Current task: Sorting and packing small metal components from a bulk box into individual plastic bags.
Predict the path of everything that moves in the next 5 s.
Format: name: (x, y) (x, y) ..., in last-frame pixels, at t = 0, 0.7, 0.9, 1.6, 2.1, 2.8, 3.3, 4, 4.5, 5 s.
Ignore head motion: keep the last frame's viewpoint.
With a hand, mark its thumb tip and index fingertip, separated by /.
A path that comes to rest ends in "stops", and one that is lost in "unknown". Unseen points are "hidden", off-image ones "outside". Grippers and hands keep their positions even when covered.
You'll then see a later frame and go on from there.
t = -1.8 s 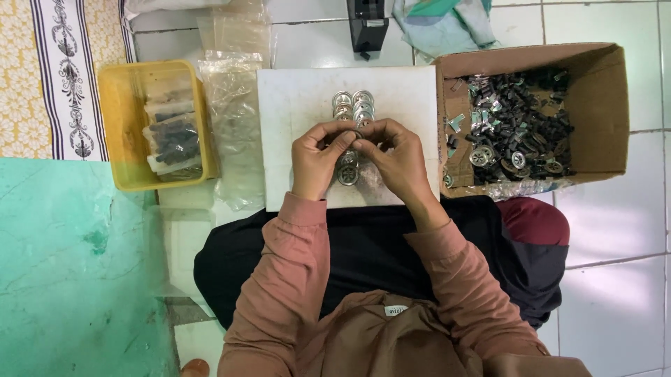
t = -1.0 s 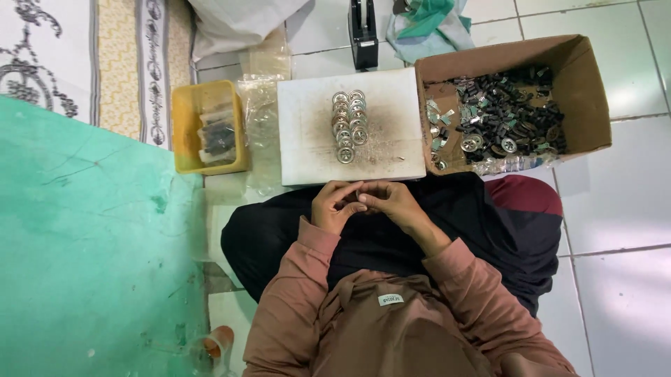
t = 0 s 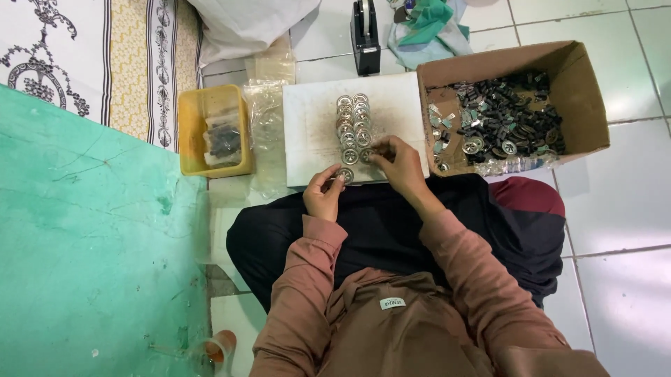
round silver metal disc: (345, 175) (349, 168) (353, 168) (362, 158) (361, 157) (357, 154) stops
round silver metal disc: (344, 176) (346, 169) (347, 169) (346, 155) stops
round silver metal disc: (367, 155) (360, 147) stops
left hand: (342, 176)/(338, 166) (347, 166)/(343, 157) (353, 168)/(352, 158) (350, 156)/(348, 148) (353, 161)/(345, 146) (357, 168)/(337, 139) (344, 155)/(324, 132) (339, 140)/(332, 124) (331, 141)/(330, 127) (341, 141)/(333, 140)
right hand: (369, 159)/(374, 148) (350, 168)/(355, 154) (358, 169)/(361, 159) (363, 153)/(364, 146) (362, 163)/(366, 146) (360, 161)/(365, 141) (366, 146)/(371, 127) (362, 131)/(362, 116) (364, 127)/(364, 112) (352, 149)/(358, 128)

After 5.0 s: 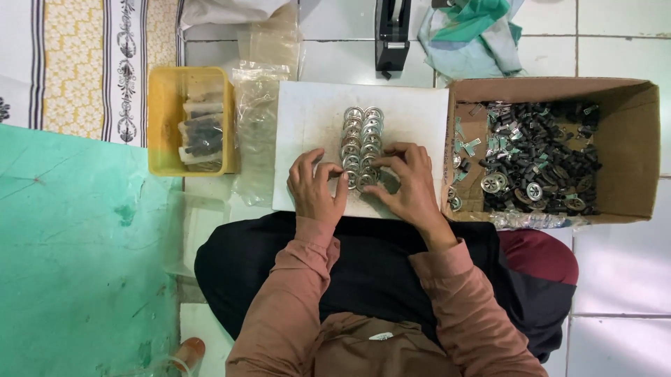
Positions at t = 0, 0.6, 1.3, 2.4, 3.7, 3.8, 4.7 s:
clear plastic bag: hidden hidden (251, 142) (238, 133) (378, 277) (383, 278) (404, 366)
left hand: (348, 173)/(339, 173) (349, 173)/(339, 173) (340, 174)/(339, 152) (235, 158)/(237, 147) (315, 254)/(318, 240) (317, 259)/(316, 243) (381, 306)/(383, 286)
right hand: (360, 189)/(372, 164) (364, 188)/(370, 170) (380, 172)/(378, 157) (253, 113)/(234, 94) (449, 261)/(456, 241) (451, 266)/(461, 247) outside/(412, 372)

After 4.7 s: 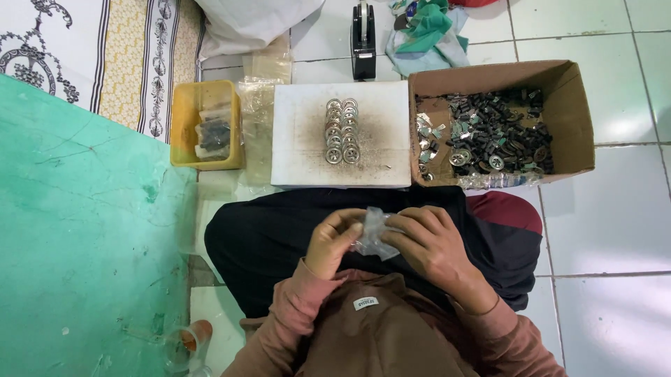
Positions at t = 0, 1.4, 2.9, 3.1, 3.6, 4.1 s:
clear plastic bag: (374, 234) (382, 233) (301, 191) (307, 194) (302, 188) (290, 162)
round silver metal disc: (351, 155) (351, 155) (361, 160) (361, 149) (315, 175) hidden
round silver metal disc: (333, 156) (333, 156) (333, 156) (333, 156) (340, 157) (347, 157)
left hand: (363, 227)/(365, 213) (372, 230)/(373, 233) (284, 192)/(292, 194) (293, 183)/(301, 190) (302, 173)/(307, 179) (277, 149)/(286, 153)
right hand: (384, 233)/(379, 233) (387, 239)/(387, 257) (360, 166)/(362, 149) (361, 152)/(365, 141) (317, 156)/(311, 152) (347, 166)/(350, 145)

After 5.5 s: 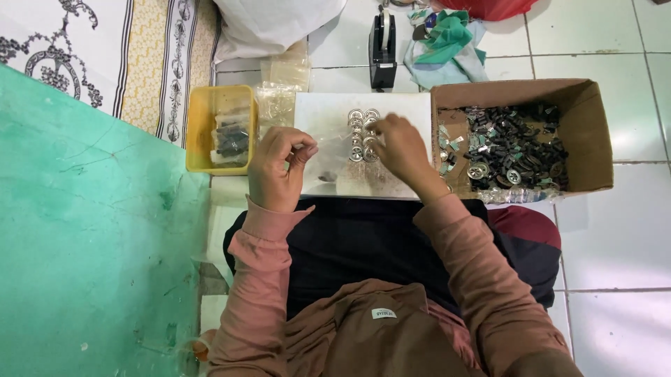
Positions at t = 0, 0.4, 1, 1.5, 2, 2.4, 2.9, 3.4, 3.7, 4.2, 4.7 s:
clear plastic bag: (331, 162) (339, 156) (338, 163) (332, 161) (334, 165) (333, 160) (338, 159) (339, 155) (341, 153) (341, 155) (331, 151)
round silver metal disc: (370, 154) (372, 151) (330, 135) (332, 153) hidden hidden hidden hidden hidden hidden hidden
round silver metal disc: (370, 142) (370, 142) (370, 142) (370, 142) (370, 142) (370, 142) (370, 142) (372, 141) (370, 136) (366, 106) hidden
round silver metal disc: (371, 130) (371, 130) (371, 130) (371, 130) (331, 146) hidden hidden hidden hidden hidden hidden
left hand: (316, 139)/(316, 144) (322, 140)/(324, 145) (325, 144)/(327, 147) (321, 145)/(321, 149) (321, 147)/(324, 151) (318, 146)/(322, 153) (317, 146)/(323, 150) (319, 146)/(325, 149) (323, 148)/(327, 153) (323, 147)/(329, 152) (318, 150)/(322, 153)
right hand: (372, 144)/(369, 131) (370, 158)/(373, 142) (338, 139)/(334, 125) (375, 136)/(371, 120) (333, 147)/(331, 134) (348, 132)/(347, 121) (371, 128)/(371, 108) (369, 152)/(376, 136) (371, 150)/(372, 133) (364, 110)/(374, 94) (358, 101)/(354, 95)

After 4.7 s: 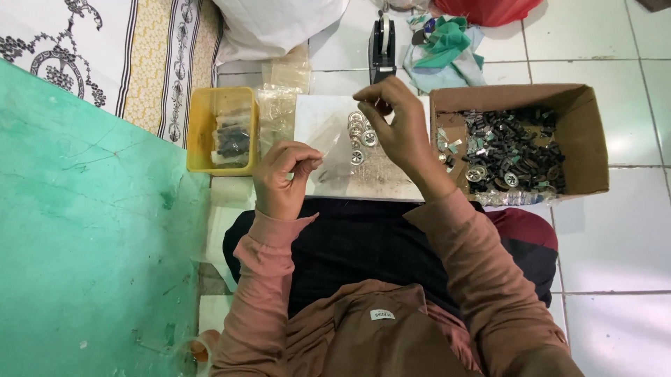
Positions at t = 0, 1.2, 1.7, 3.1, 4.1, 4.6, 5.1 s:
clear plastic bag: (333, 152) (334, 164) (335, 155) (341, 164) (337, 155) (341, 160) (342, 160)
round silver metal disc: (358, 157) (358, 157) (358, 157) (358, 157) (363, 150) (364, 159) (384, 160)
round silver metal disc: (356, 142) (328, 127) (335, 170) hidden hidden hidden hidden
round silver metal disc: (355, 131) hidden hidden (367, 117) hidden hidden hidden
left hand: (320, 151)/(325, 154) (322, 152)/(328, 156) (321, 153)/(326, 158) (332, 158)/(336, 163) (326, 154)/(332, 159) (331, 157)/(336, 162) (333, 159)/(336, 163)
right hand: (359, 104)/(355, 98) (327, 132)/(327, 119) (364, 137)/(364, 116) (362, 120)/(370, 103) (361, 157)/(358, 144) (367, 170)/(364, 153) (385, 164)/(388, 154)

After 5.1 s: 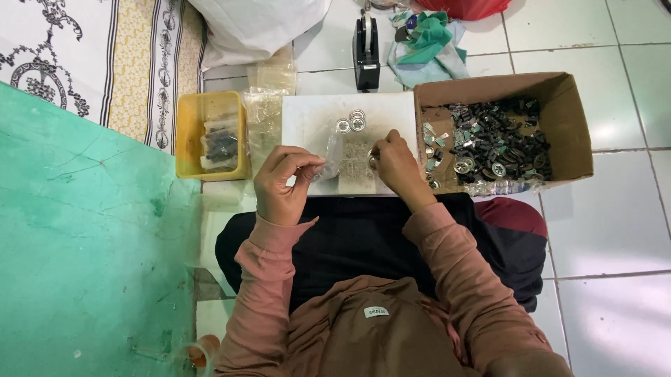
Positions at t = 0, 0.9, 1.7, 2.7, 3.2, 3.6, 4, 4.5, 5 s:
round silver metal disc: (374, 159) (369, 180) (310, 146) hidden hidden hidden hidden hidden hidden
round silver metal disc: (358, 124) (358, 124) hidden (379, 160) (345, 128) hidden hidden hidden hidden
round silver metal disc: (358, 115) (358, 115) (358, 115) (358, 115) (358, 115) (358, 115) (358, 156) (357, 157) (363, 127)
left hand: (320, 157)/(323, 161) (322, 158)/(326, 162) (316, 157)/(321, 161) (321, 157)/(327, 162) (323, 158)/(330, 163) (309, 164)/(318, 158) (317, 159)/(324, 165) (324, 165)/(330, 171) (324, 170)/(330, 175)
right hand: (375, 163)/(378, 153) (368, 188)/(367, 170) (312, 141)/(311, 139) (375, 173)/(373, 155) (339, 132)/(334, 119) (346, 119)/(340, 109) (365, 161)/(357, 150) (363, 164)/(357, 150) (357, 128)/(360, 121)

